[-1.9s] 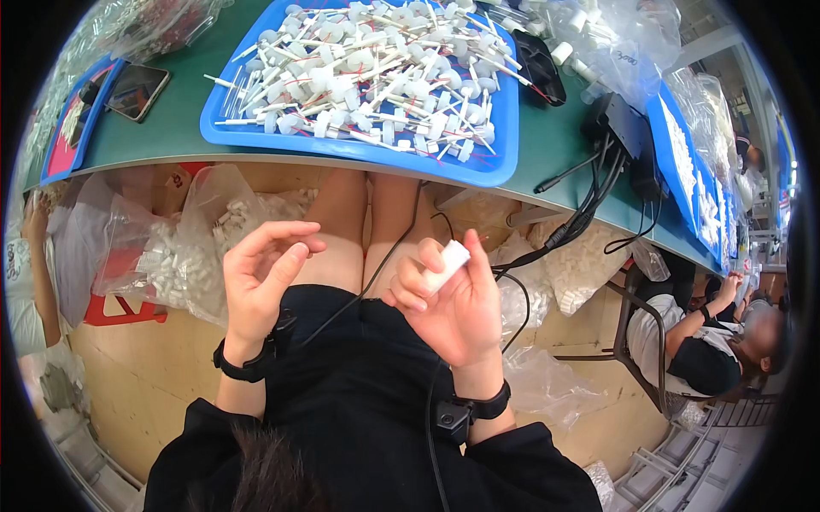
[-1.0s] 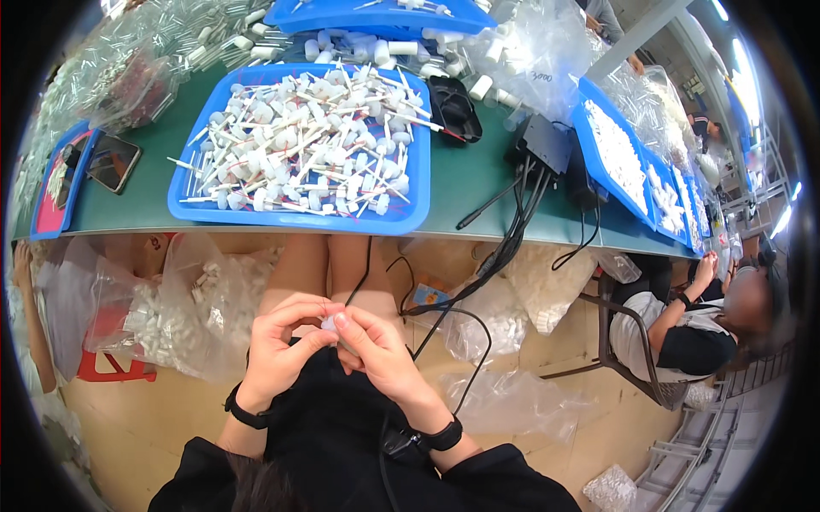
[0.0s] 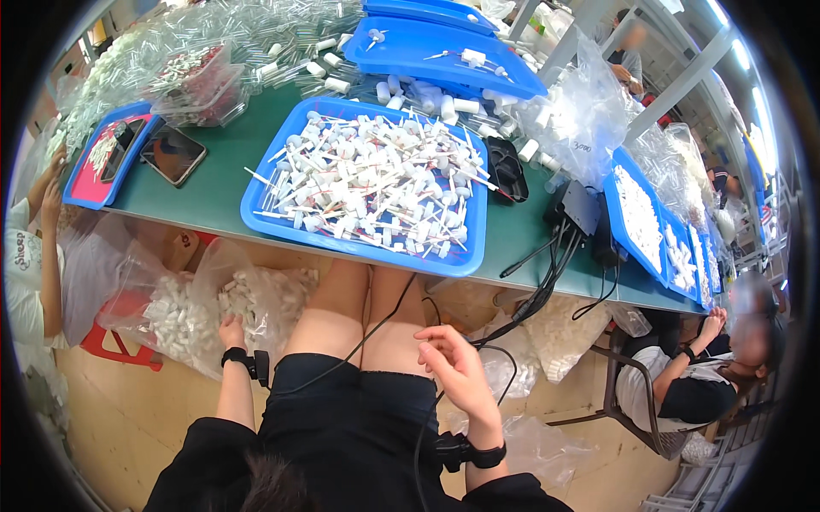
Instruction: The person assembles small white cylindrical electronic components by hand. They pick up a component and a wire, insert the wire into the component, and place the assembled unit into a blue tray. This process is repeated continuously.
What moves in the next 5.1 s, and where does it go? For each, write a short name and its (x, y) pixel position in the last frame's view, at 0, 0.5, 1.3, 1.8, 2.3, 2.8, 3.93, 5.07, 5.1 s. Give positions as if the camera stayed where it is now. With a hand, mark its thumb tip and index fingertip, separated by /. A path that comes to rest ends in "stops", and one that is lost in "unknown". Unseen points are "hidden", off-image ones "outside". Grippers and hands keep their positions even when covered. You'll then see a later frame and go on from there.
white stem with round cap and red wire: hidden hidden hidden hidden (491, 247) (372, 304) (341, 311) (363, 338) (359, 337)
clear tube: hidden hidden hidden (633, 116) hidden hidden (622, 53) hidden hidden
left hand: (240, 313)/(230, 311) (270, 320)/(278, 322) (298, 305)/(290, 319) (308, 312)/(300, 321) (323, 331)/(310, 329) (369, 316)/(388, 296) (334, 317)/(338, 303) (355, 342)/(365, 330) (353, 342)/(364, 332)
right hand: (424, 348)/(421, 338) (460, 249)/(471, 239) (470, 209)/(472, 206) (663, 97)/(655, 96) (502, 199)/(495, 153) (402, 288)/(394, 275) (661, 125)/(592, 49) unknown

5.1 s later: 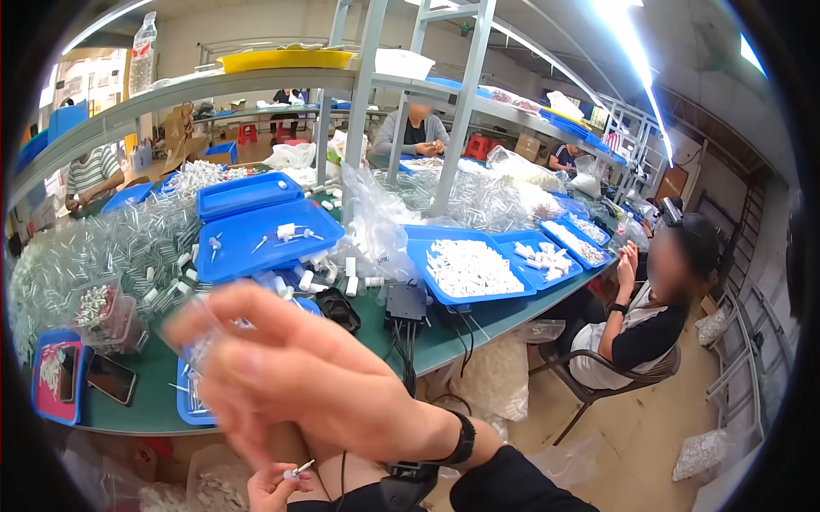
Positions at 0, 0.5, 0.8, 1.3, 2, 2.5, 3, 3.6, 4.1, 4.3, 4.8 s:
white stem with round cap and red wire: (296, 471) (328, 473) (328, 477) (334, 476) (281, 454) (260, 424) (271, 425) (229, 419) (220, 417) (218, 420) (227, 421)
clear tube: (195, 326) (366, 461) (364, 468) (382, 478) (338, 452) (301, 420) (327, 415) (308, 331) (303, 335) hidden hidden
white cylindrical sleeve: hidden hidden hidden hidden hidden (304, 282) (304, 282) (304, 282) (304, 282) (304, 282) (304, 260)
left hand: (293, 476)/(298, 467) (325, 479)/(324, 464) (325, 485)/(322, 469) (327, 478)/(323, 465) (268, 454)/(262, 442) (254, 436)/(242, 415) (267, 438)/(257, 417) (230, 434)/(213, 414) (220, 433)/(207, 420) (215, 433)/(204, 422) (229, 435)/(213, 419)
right hand: (237, 337)/(188, 320) (366, 466)/(345, 450) (359, 472)/(341, 459) (380, 486)/(365, 471) (336, 462)/(325, 440) (307, 434)/(295, 408) (330, 423)/(322, 404) (310, 340)/(312, 324) (311, 343)/(305, 323) (328, 283)/(321, 268) (313, 262)/(318, 250)

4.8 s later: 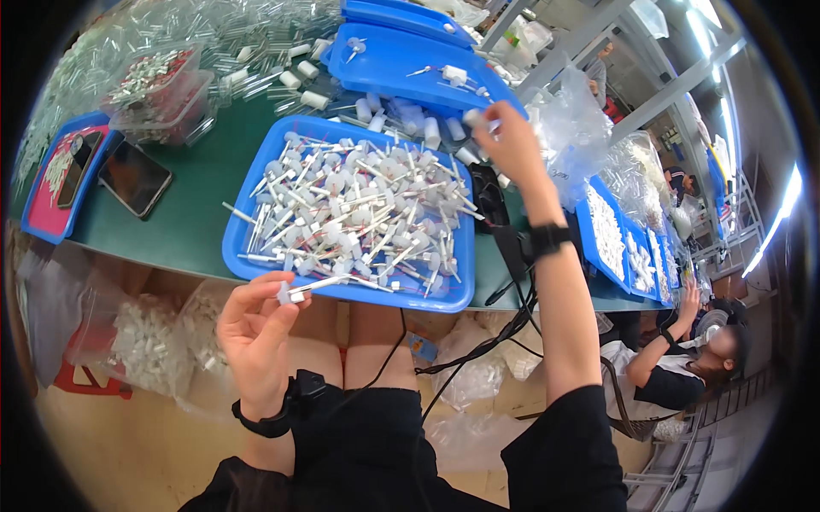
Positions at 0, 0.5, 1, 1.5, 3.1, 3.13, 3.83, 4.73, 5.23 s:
white stem with round cap and red wire: (299, 291) (361, 323) (389, 348) (408, 367) hidden hidden (351, 333) (349, 319) (341, 323)
white cylindrical sleeve: (475, 119) (441, 320) (446, 348) (440, 371) hidden hidden (377, 334) (370, 320) (364, 324)
left hand: (292, 312)/(276, 282) (347, 344)/(337, 310) (372, 362)/(370, 335) (404, 373)/(405, 348) (370, 355)/(368, 330) (371, 354)/(369, 329) (357, 337)/(355, 313) (354, 336)/(350, 309) (351, 332)/(341, 313)
right hand: (478, 127)/(490, 118) (437, 339)/(445, 307) (447, 363)/(452, 337) (441, 384)/(451, 353) (329, 460)/(286, 435) (332, 459)/(289, 434) (405, 457)/(356, 428) (462, 226)/(470, 211) (451, 216)/(467, 201)

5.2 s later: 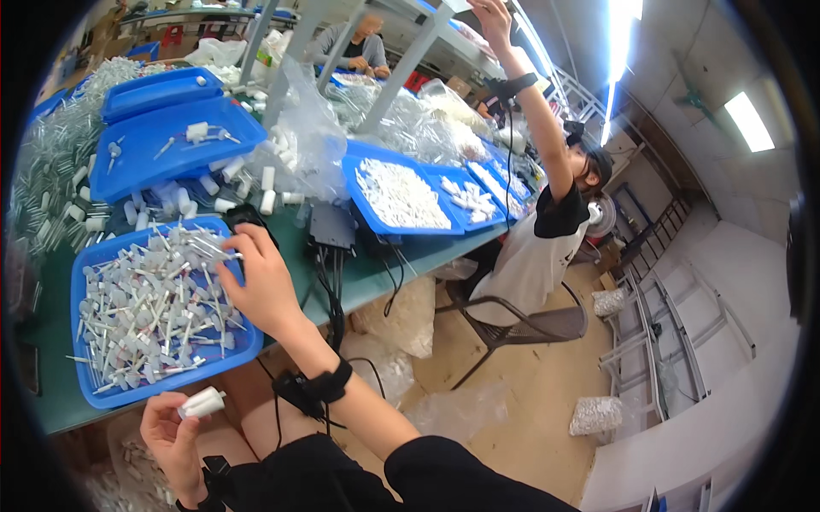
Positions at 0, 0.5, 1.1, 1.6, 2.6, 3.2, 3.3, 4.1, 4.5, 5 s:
white stem with round cap and red wire: (184, 411) (202, 408) (273, 365) (278, 385) (267, 426) (261, 426) stops
clear tube: (220, 252) (244, 258) (328, 348) (326, 362) hidden hidden hidden hidden hidden hidden
white cylindrical sleeve: (204, 403) (221, 399) (290, 359) (301, 374) (283, 423) (280, 425) (279, 425) (274, 427) (277, 431) (273, 423)
left hand: (194, 415)/(181, 402) (209, 411)/(196, 396) (278, 367)/(274, 352) (281, 391)/(276, 374) (267, 433)/(267, 419) (267, 438)/(254, 419) (267, 437)/(254, 418) (253, 438)/(243, 422) stops
right hand: (223, 272)/(229, 251) (255, 277)/(249, 251) (345, 345)/(326, 338) (333, 377)/(328, 365) (307, 427)/(298, 406) (292, 435)/(281, 420) (290, 436)/(278, 420) (293, 433)/(283, 413) (287, 439)/(277, 420) (276, 432)/(269, 410)

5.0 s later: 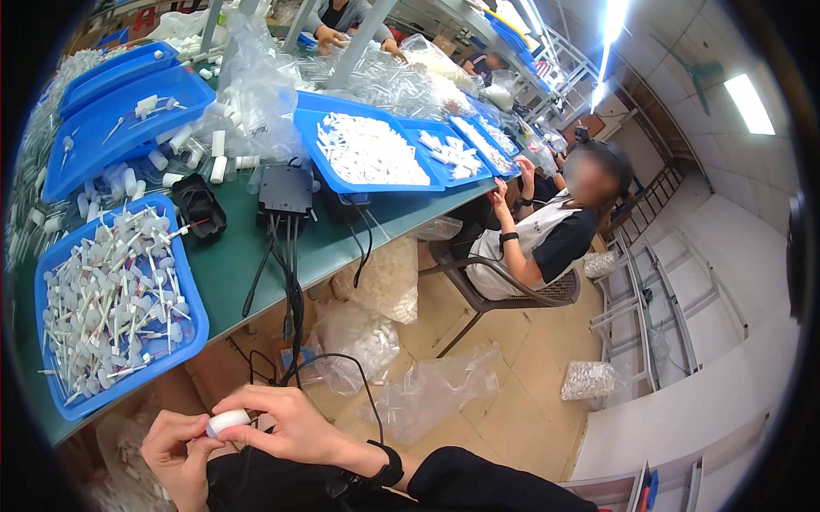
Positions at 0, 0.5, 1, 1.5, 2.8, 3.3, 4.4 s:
white stem with round cap and red wire: (211, 429) (210, 425) (211, 433) (181, 441) (210, 436) (250, 405) (314, 352)
white cylindrical sleeve: (229, 422) (228, 420) (228, 429) (197, 432) (219, 435) (261, 403) (321, 354)
left hand: (217, 436)/(202, 420) (215, 433)/(201, 420) (223, 440)/(206, 431) (187, 447)/(171, 434) (212, 441)/(199, 432) (249, 415)/(239, 398) (256, 377)/(262, 370)
right hand: (231, 435)/(222, 410) (232, 435)/(220, 411) (234, 436)/(221, 418) (201, 443)/(177, 419) (234, 439)/(214, 419) (273, 418)/(266, 384) (325, 338)/(315, 367)

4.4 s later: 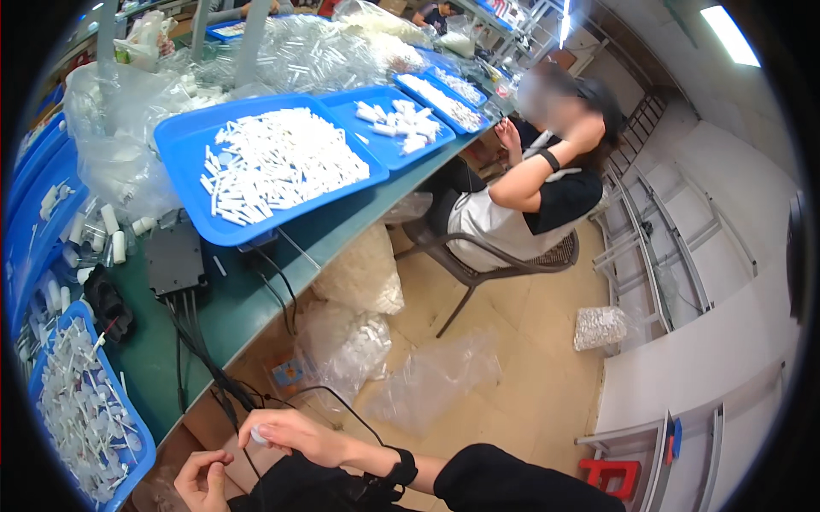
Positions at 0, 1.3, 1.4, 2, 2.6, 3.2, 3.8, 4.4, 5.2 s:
white stem with round cap and red wire: (258, 435) (165, 387) (154, 364) (80, 448) (104, 457) outside hidden hidden hidden
white cylindrical sleeve: (265, 435) (166, 397) (156, 377) (88, 457) (107, 460) outside hidden hidden hidden
left hand: (218, 462)/(222, 451) outside/(188, 498) outside/(184, 495) outside/(174, 511) outside outside outside unknown
right hand: (262, 421)/(266, 447) (193, 365)/(183, 441) (190, 300)/(158, 416) (65, 428)/(105, 474) (85, 432)/(114, 472) outside (99, 479)/(94, 480) unknown

